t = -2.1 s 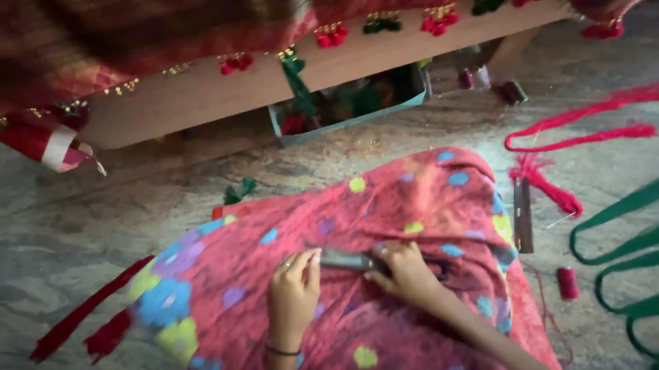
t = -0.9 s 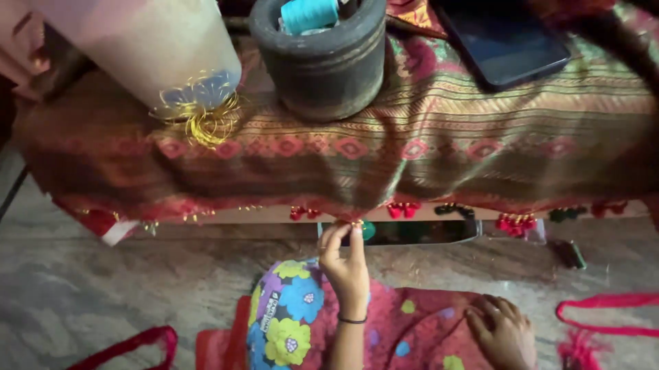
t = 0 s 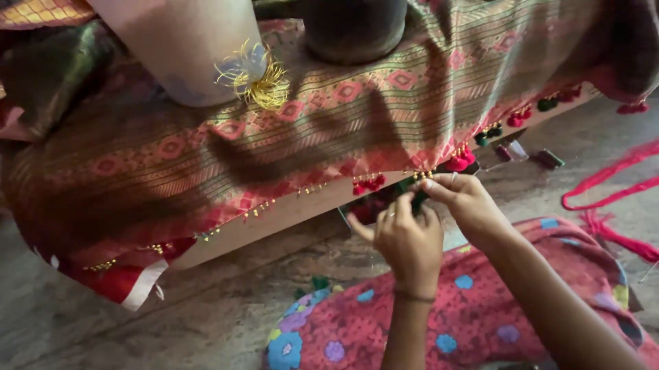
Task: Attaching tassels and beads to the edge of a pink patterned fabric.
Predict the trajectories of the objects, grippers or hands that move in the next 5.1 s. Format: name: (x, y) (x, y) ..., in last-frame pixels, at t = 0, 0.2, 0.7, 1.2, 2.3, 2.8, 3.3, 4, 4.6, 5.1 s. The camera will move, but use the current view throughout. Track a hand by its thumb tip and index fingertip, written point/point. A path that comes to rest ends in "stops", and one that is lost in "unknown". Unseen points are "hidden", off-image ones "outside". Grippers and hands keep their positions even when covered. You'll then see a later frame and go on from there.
dark brown comb: (635, 254) (635, 254) (635, 254) (635, 254) (635, 254) (634, 258) (495, 218) (518, 256) (548, 306) (548, 306)
dark green thread bundle: (418, 201) (427, 201) (421, 221) (432, 205) (409, 223) (414, 222) (434, 211) (437, 215) (442, 216) (450, 245)
left hand: (425, 200)/(414, 195) (418, 197)/(410, 189) (419, 194)/(428, 195) (438, 201)/(429, 196) (410, 194)/(415, 191) (415, 200)/(424, 196) (439, 189)/(445, 185) (441, 198)/(451, 202) (446, 215)/(431, 199) (455, 204)/(463, 205)
right hand: (427, 183)/(415, 187) (434, 191)/(420, 193) (436, 210)/(425, 217) (448, 182)/(436, 179) (487, 216)/(487, 193) (637, 276)/(648, 272) (541, 220)/(515, 198) (521, 288)/(502, 279) (443, 204)/(429, 213) (454, 225)/(438, 221)

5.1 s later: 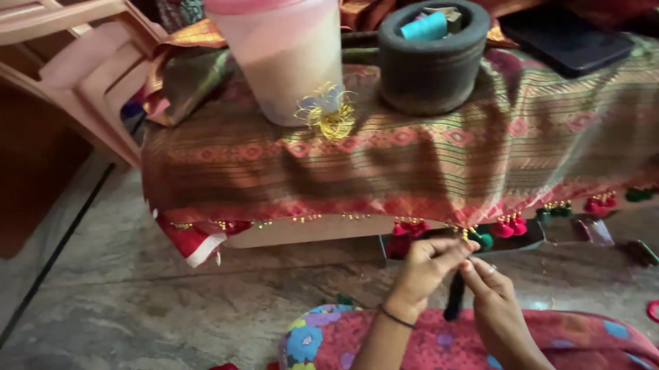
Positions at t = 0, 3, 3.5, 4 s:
dark green thread bundle: (456, 288) (455, 259) (454, 251) (455, 247)
left hand: (464, 247)/(474, 251) (456, 233)/(457, 235) stops

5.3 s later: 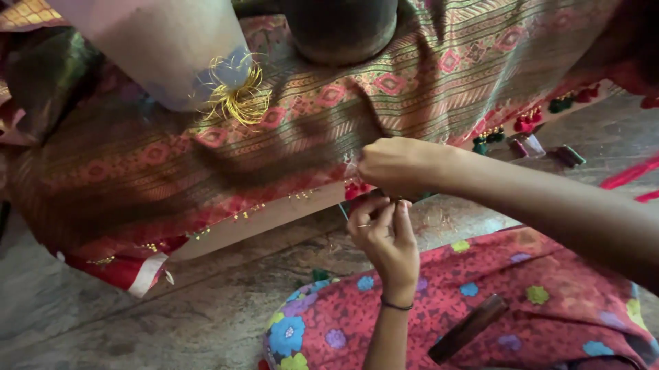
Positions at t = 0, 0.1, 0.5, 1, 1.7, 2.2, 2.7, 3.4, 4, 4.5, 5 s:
dark green thread bundle: hidden hidden (402, 213) hidden hidden (398, 220) (394, 207) (401, 204) (396, 200) (404, 214) (411, 215)
left hand: (401, 205)/(403, 203) (403, 206)/(400, 203) (398, 203)/(408, 204) (400, 203)/(394, 197) (395, 192)/(397, 190) (388, 197)/(390, 194) (409, 200)/(396, 196) (399, 197)/(392, 197) (386, 196)/(385, 185) (398, 197)/(394, 193) (392, 195)/(394, 195)
right hand: (396, 188)/(396, 179) (386, 192)/(374, 185) (413, 206)/(409, 197) (382, 195)/(388, 183) (405, 187)/(393, 180) (405, 189)/(398, 188) (414, 213)/(397, 200) (412, 190)/(409, 190) (410, 187)/(404, 185) (409, 195)/(412, 184) (421, 197)/(422, 198)

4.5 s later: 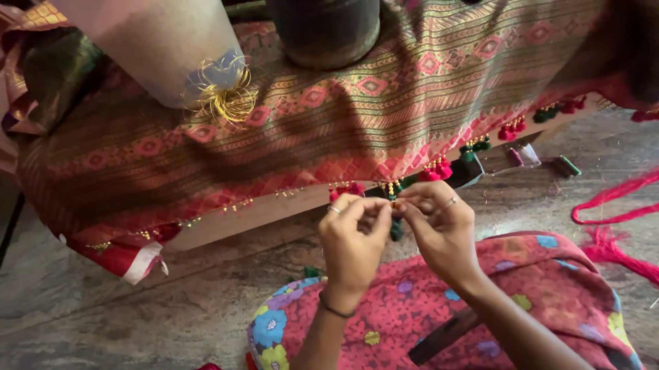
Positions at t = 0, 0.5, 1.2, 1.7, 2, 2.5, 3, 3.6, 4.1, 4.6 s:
dark green thread bundle: (395, 224) (403, 225) (398, 214) (397, 219) (401, 220) (400, 215) (399, 219) (409, 221) (391, 214) (408, 229)
left hand: (390, 207)/(387, 203) (386, 205)/(388, 204) (385, 205)/(382, 204) (385, 201)/(388, 205) (391, 204)/(393, 205) (386, 201)/(391, 202) (387, 198)/(387, 200) (408, 206)/(408, 201) (400, 196)/(395, 190) (394, 200)/(394, 201)
right hand: (403, 206)/(406, 195) (413, 208)/(414, 209) (396, 212)/(396, 199) (405, 209)/(400, 199) (411, 208)/(410, 203) (403, 213)/(412, 207) (420, 209)/(420, 210) (423, 199)/(423, 195) (411, 194)/(407, 187) (410, 213)/(410, 209)

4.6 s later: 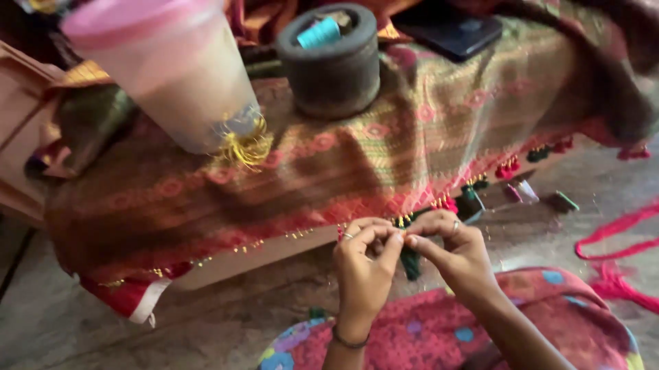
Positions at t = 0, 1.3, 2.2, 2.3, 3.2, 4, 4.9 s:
black-handled scissors: hidden hidden outside outside (476, 311) (492, 307) (505, 255)
dark green thread bundle: (410, 259) (410, 247) (386, 249) (381, 246) (374, 253) (386, 240) (394, 268)
left hand: (395, 231)/(395, 232) (383, 228)/(404, 221) (369, 244)/(366, 246) (369, 244)/(367, 244) (365, 243)/(368, 245) (385, 227)/(386, 217) (392, 245)/(402, 247)
right hand: (411, 243)/(411, 239) (429, 234)/(424, 231) outside outside (528, 355)/(534, 367) (537, 351)/(545, 353) (553, 315)/(557, 275)

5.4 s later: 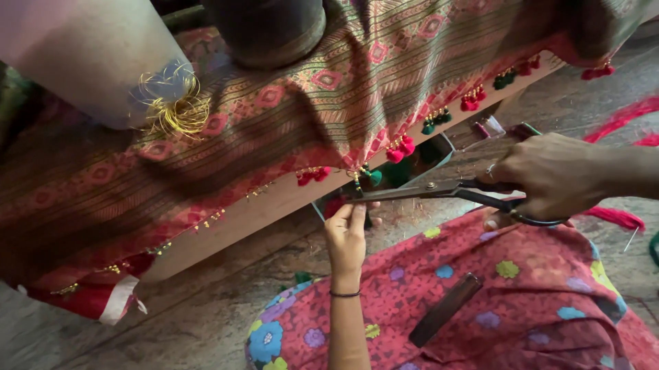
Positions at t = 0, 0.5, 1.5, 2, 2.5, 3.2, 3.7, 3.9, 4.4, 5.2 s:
dark green thread bundle: (364, 214) (367, 220) (374, 253) (387, 275) (388, 264) (390, 267) (388, 268) (382, 254) (337, 188) (339, 191)
left hand: (361, 203)/(375, 204) (363, 202)/(375, 205) (329, 206)/(337, 206) (331, 197)/(326, 215) (335, 179)/(337, 178) (332, 175)/(335, 172) (334, 174)/(339, 169) (335, 180)/(336, 180) (327, 185)/(328, 186) (329, 187)/(327, 189)
right hand: (492, 231)/(496, 192) (496, 234)/(513, 206) (406, 281)/(408, 282) (419, 312)/(409, 312) (416, 296)/(404, 290) (415, 301)/(404, 296) (409, 298)/(401, 294) (395, 267)/(388, 261) (348, 185)/(341, 179) (341, 184)/(339, 178)

